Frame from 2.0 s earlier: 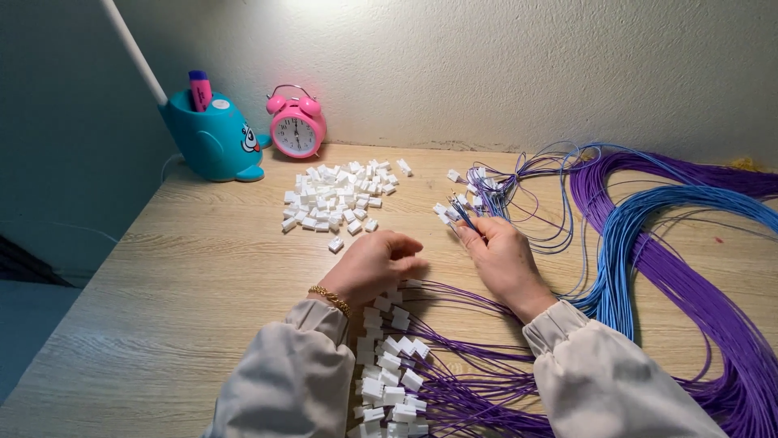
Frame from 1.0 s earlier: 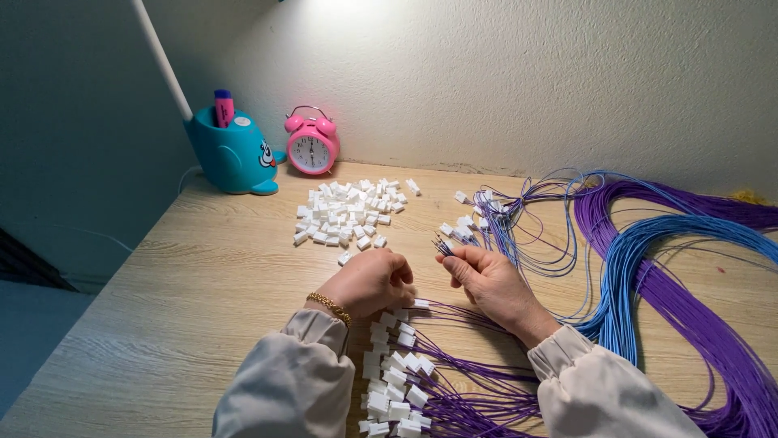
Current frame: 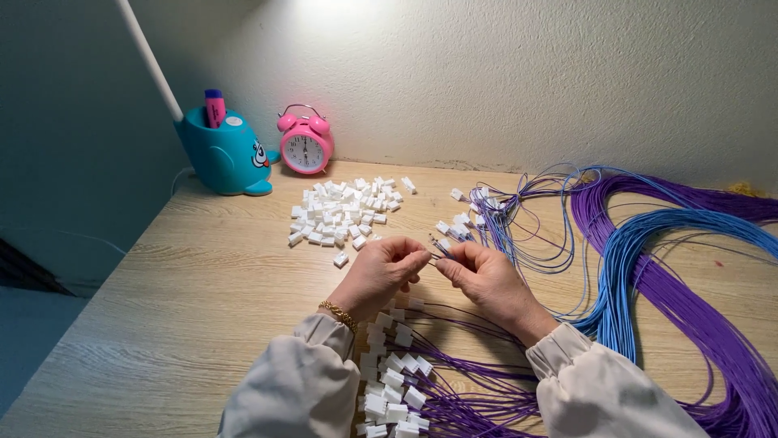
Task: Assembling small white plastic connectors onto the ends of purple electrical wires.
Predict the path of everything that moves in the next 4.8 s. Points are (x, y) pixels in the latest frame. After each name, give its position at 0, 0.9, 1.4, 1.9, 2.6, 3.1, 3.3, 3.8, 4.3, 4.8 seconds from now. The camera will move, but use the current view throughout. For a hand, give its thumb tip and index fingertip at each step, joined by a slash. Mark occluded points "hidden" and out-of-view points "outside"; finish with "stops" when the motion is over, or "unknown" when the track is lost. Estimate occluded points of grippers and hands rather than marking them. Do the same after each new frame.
bunch of blue wires: (441, 248) (455, 244) (459, 250) (458, 253) (457, 244) (446, 242) (441, 252) (464, 250) stops
white connector on purple wire: (416, 303) (416, 303) (416, 303) (416, 303) (416, 303) (423, 287) (426, 281) (432, 266) stops
left hand: (427, 258)/(427, 258) (417, 249)/(424, 245) (422, 258)/(424, 240) (428, 260)/(424, 236) (425, 265)/(421, 237) (430, 290)/(430, 287) (436, 271)/(438, 257) (432, 265)/(436, 257) (428, 267)/(437, 258) (427, 249)/(436, 270)
right hand: (438, 263)/(440, 261) (449, 257)/(448, 264) (448, 263)/(449, 268) (446, 263)/(448, 269) (454, 252)/(448, 257) (447, 251)/(440, 257) (446, 262)/(441, 272) (451, 263)/(452, 266) (454, 269)/(456, 272) (454, 272)/(459, 274)

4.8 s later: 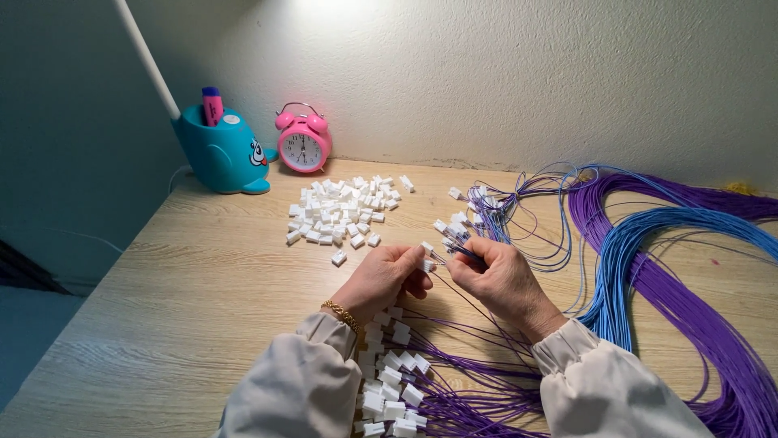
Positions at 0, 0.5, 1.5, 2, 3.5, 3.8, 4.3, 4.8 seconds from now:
left hand: (425, 246)/(434, 267) (428, 244)/(432, 267) (429, 244)/(434, 264) (434, 251)/(437, 252) stops

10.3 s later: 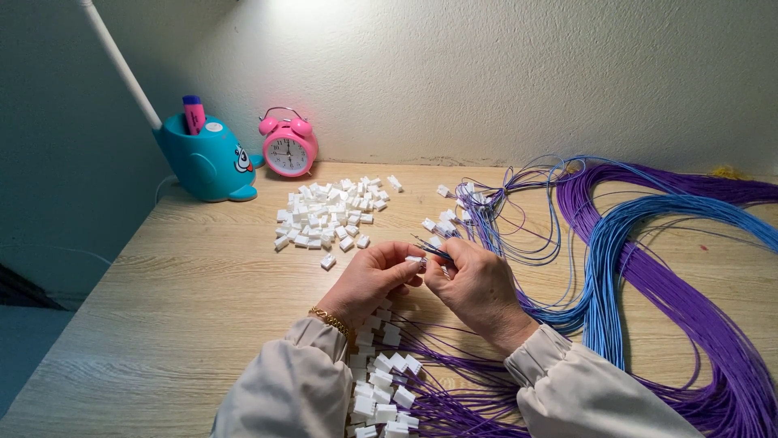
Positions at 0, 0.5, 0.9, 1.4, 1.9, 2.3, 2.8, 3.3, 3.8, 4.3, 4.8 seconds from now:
bunch of blue wires: (436, 251) (436, 249) (437, 248) (440, 249) (442, 249) (443, 249) (438, 249) (438, 248) (419, 263) (449, 223) (439, 219)
white connector on purple wire: hidden hidden hidden hidden hidden hidden hidden hidden hidden (392, 298) (399, 244)
left hand: (418, 266)/(422, 255) (418, 268)/(423, 254) (413, 261)/(423, 249) (414, 261)/(422, 249) (412, 259)/(422, 249) (412, 258)/(423, 248) (416, 260)/(425, 251) (416, 260)/(423, 251) (405, 257)/(407, 235) (382, 294)/(388, 285) (402, 241)/(406, 233)
right hand: (433, 264)/(442, 271) (435, 263)/(444, 269) (439, 262)/(447, 269) (435, 263)/(443, 268) (437, 260)/(445, 267) (437, 260)/(445, 266) (436, 263)/(444, 269) (433, 255)/(433, 263) (415, 270)/(413, 289) (444, 228)/(441, 239) (436, 223)/(426, 219)

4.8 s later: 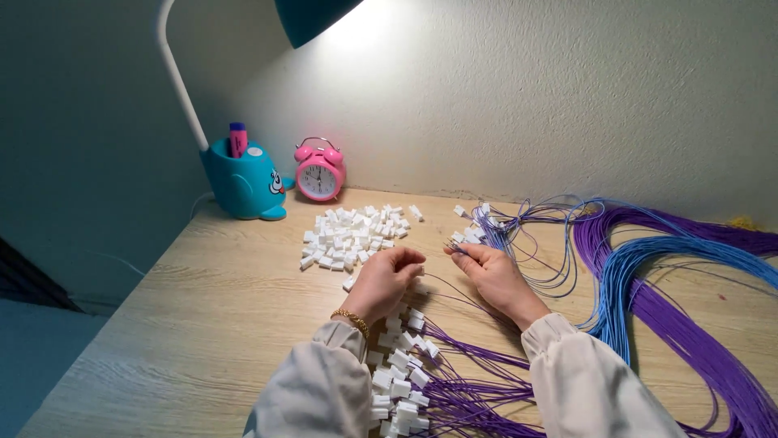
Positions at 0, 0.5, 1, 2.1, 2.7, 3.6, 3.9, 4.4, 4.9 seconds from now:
bunch of blue wires: (458, 249) (447, 264) (460, 256) (458, 258) (456, 261) (459, 243) (445, 257) (440, 268) (440, 264)
left hand: (422, 269)/(426, 261) (433, 265)/(432, 259) (421, 264)/(425, 257) (422, 265)/(422, 252) (426, 267)/(424, 253) (425, 291)/(424, 275) (423, 290)/(425, 280) (432, 270)/(432, 263) (433, 266)/(433, 269)
right hand: (455, 253)/(445, 249) (437, 274)/(441, 278) (448, 271)/(451, 273) (448, 271)/(453, 273) (445, 275)/(449, 276) (458, 251)/(454, 249) (441, 265)/(440, 267) (439, 275)/(437, 280) (441, 266)/(437, 280)

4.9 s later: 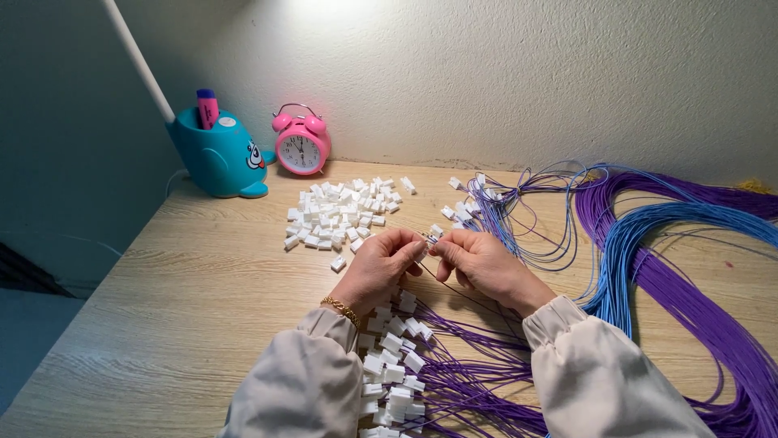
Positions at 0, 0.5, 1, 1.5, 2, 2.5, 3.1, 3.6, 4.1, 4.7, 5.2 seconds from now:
bunch of blue wires: (433, 241) (446, 236) (450, 238) (448, 237) (443, 242) (426, 275) (439, 259) (430, 250) (446, 240) (446, 234) (441, 234)
left hand: (425, 242)/(426, 245) (417, 244)/(421, 243) (413, 243)/(420, 240) (415, 243)/(422, 240) (420, 246)/(423, 240) (412, 243)/(414, 232) (413, 236)/(423, 245) (419, 251)/(420, 248) (411, 250)/(420, 248) (410, 244)/(418, 238) (411, 247)/(415, 233)
right hand: (434, 243)/(430, 258) (442, 252)/(443, 252) (440, 258)/(445, 258) (440, 256)/(444, 258) (434, 256)/(440, 259) (418, 300)/(420, 297) (426, 288)/(434, 293) (433, 257)/(430, 269) (437, 251)/(436, 250) (441, 239)/(439, 248) (437, 241)/(433, 255)

